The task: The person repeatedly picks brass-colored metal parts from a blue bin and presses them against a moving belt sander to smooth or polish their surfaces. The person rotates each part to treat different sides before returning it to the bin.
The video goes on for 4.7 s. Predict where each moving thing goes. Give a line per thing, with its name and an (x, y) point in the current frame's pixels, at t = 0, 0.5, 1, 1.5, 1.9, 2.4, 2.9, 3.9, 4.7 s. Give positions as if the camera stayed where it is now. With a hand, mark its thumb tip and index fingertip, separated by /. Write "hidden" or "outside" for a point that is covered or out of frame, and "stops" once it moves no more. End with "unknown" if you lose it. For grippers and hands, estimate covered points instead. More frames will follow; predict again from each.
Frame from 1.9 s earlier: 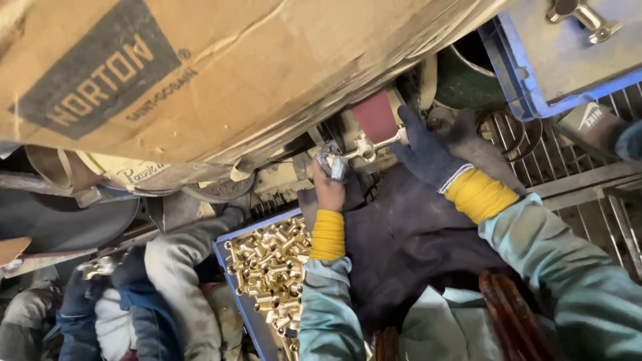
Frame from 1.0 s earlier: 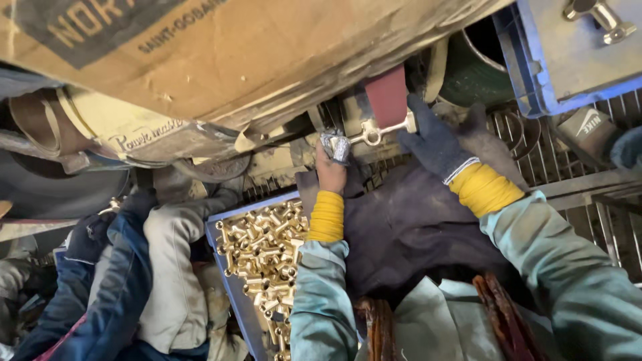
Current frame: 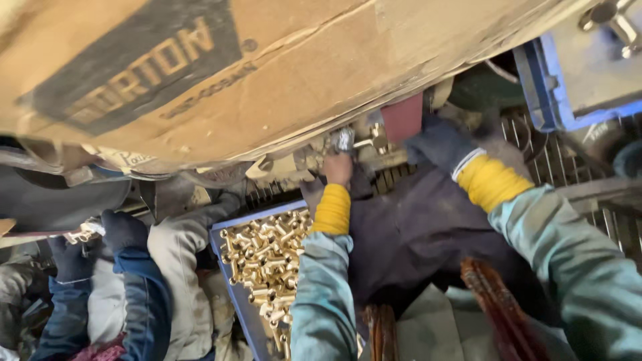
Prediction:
brass cross-shaped fitting: (378, 138) (391, 176) (434, 155) (436, 127) (435, 126) (437, 126) (432, 123) (431, 136) (440, 121)
left hand: (346, 155)/(343, 155) (352, 176)/(358, 173) (383, 165)/(381, 147) (383, 142)/(373, 124) (387, 134)/(384, 123) (387, 139)/(384, 123) (387, 142)/(384, 123) (377, 145)/(374, 125) (387, 144)/(384, 129)
right hand: (407, 138)/(408, 140) (423, 182)/(428, 151) (465, 153)/(461, 152) (462, 117)/(464, 104) (447, 103)/(443, 102) (464, 116)/(462, 106) (443, 100)/(449, 115) (460, 127)/(461, 118) (456, 108)/(459, 116)

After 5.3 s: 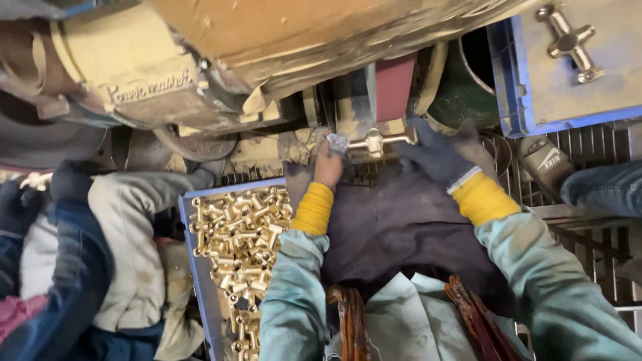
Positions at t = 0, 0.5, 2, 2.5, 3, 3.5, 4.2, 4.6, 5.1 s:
brass cross-shaped fitting: (374, 142) (366, 137) (365, 133) (366, 132) (404, 175) (418, 230) (411, 122) stops
left hand: (339, 150)/(339, 134) (335, 143)/(327, 126) (332, 145)/(332, 135) (331, 145)/(329, 145) (374, 199)/(363, 178) (388, 212)/(389, 192) (360, 139)/(362, 123) (366, 138)/(363, 121) (373, 137)/(371, 122)
right hand: (400, 150)/(401, 127) (396, 137)/(404, 100) (390, 132)/(390, 122) (390, 127)/(389, 131) (424, 160)/(414, 154) (416, 229)/(400, 202) (431, 115)/(432, 118) (441, 121)/(446, 105) (418, 99)/(419, 103)

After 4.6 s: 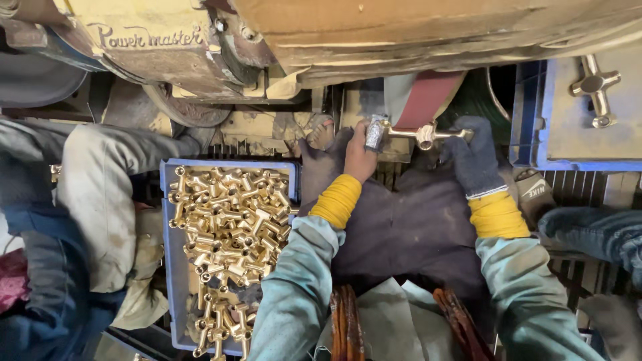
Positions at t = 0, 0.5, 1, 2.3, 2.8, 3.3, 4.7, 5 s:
brass cross-shaped fitting: (425, 135) (421, 136) (425, 135) (413, 141) (373, 134) (375, 135) (374, 129) (382, 136)
left hand: (371, 138)/(371, 120) (377, 138)/(378, 122) (371, 138)/(374, 117) (362, 144)/(370, 135) (331, 145)/(335, 125) (344, 138)/(335, 119) (336, 136)/(336, 130) (351, 134)/(345, 114)
right hand: (451, 138)/(460, 123) (433, 110)/(432, 114) (450, 139)/(458, 125) (442, 128)/(441, 148) (403, 144)/(402, 134) (405, 143)/(425, 107) (400, 131)/(400, 138) (410, 145)/(423, 117)

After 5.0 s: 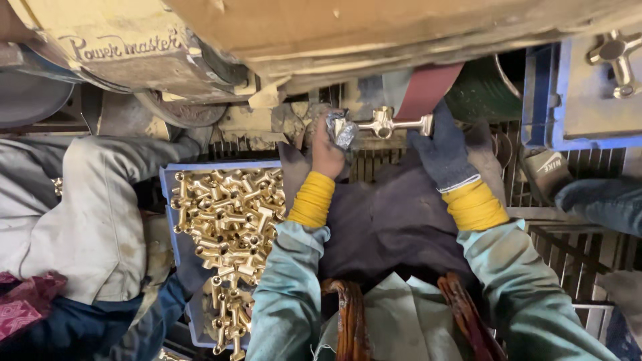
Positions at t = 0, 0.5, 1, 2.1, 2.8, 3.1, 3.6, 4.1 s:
brass cross-shaped fitting: (382, 123) (381, 125) (422, 161) (431, 119) (433, 116) (430, 113) (436, 107) (422, 131)
left hand: (350, 123)/(342, 102) (341, 126)/(342, 120) (365, 158)/(370, 137) (380, 117)/(374, 101) (377, 121)/(373, 101) (382, 113)/(374, 101) (389, 103)/(379, 75) (380, 138)/(373, 116)
right hand: (413, 132)/(425, 101) (410, 132)/(412, 118) (458, 169)/(454, 163) (441, 88)/(442, 79) (460, 115)/(466, 102) (451, 119)/(443, 110) (446, 111)/(439, 106) (450, 136)/(445, 127)

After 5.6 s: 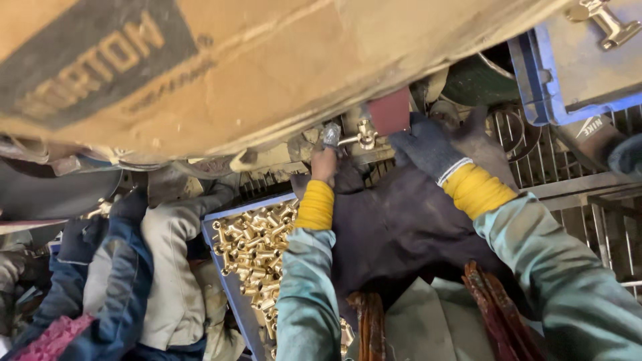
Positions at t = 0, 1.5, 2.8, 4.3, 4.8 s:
brass cross-shaped fitting: (366, 134) (375, 134) (387, 228) (322, 284) (321, 333)
left hand: (333, 142)/(338, 145) (340, 152)/(333, 140) (380, 273)/(358, 260) (317, 327)/(312, 316) outside
right hand: (392, 135)/(392, 134) (398, 130)/(401, 133) (418, 219)/(409, 200) (412, 235)/(401, 216) (412, 240)/(402, 223)

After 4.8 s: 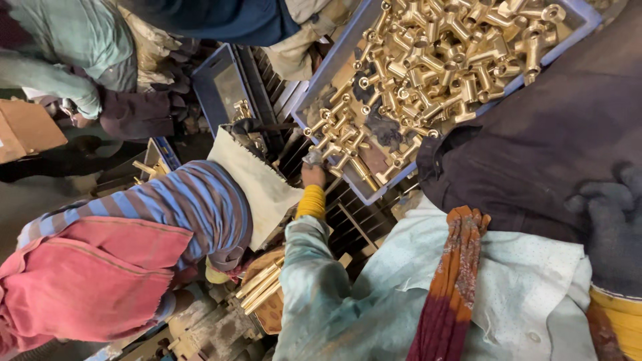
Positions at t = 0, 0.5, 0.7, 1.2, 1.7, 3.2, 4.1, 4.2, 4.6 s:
left hand: (315, 154)/(310, 153) (307, 146)/(298, 146) (330, 122)/(319, 106) (555, 94)/(574, 90) outside outside outside outside outside
right hand: (585, 204)/(603, 183) (553, 206)/(555, 197) (546, 198)/(566, 177) outside outside outside outside outside outside

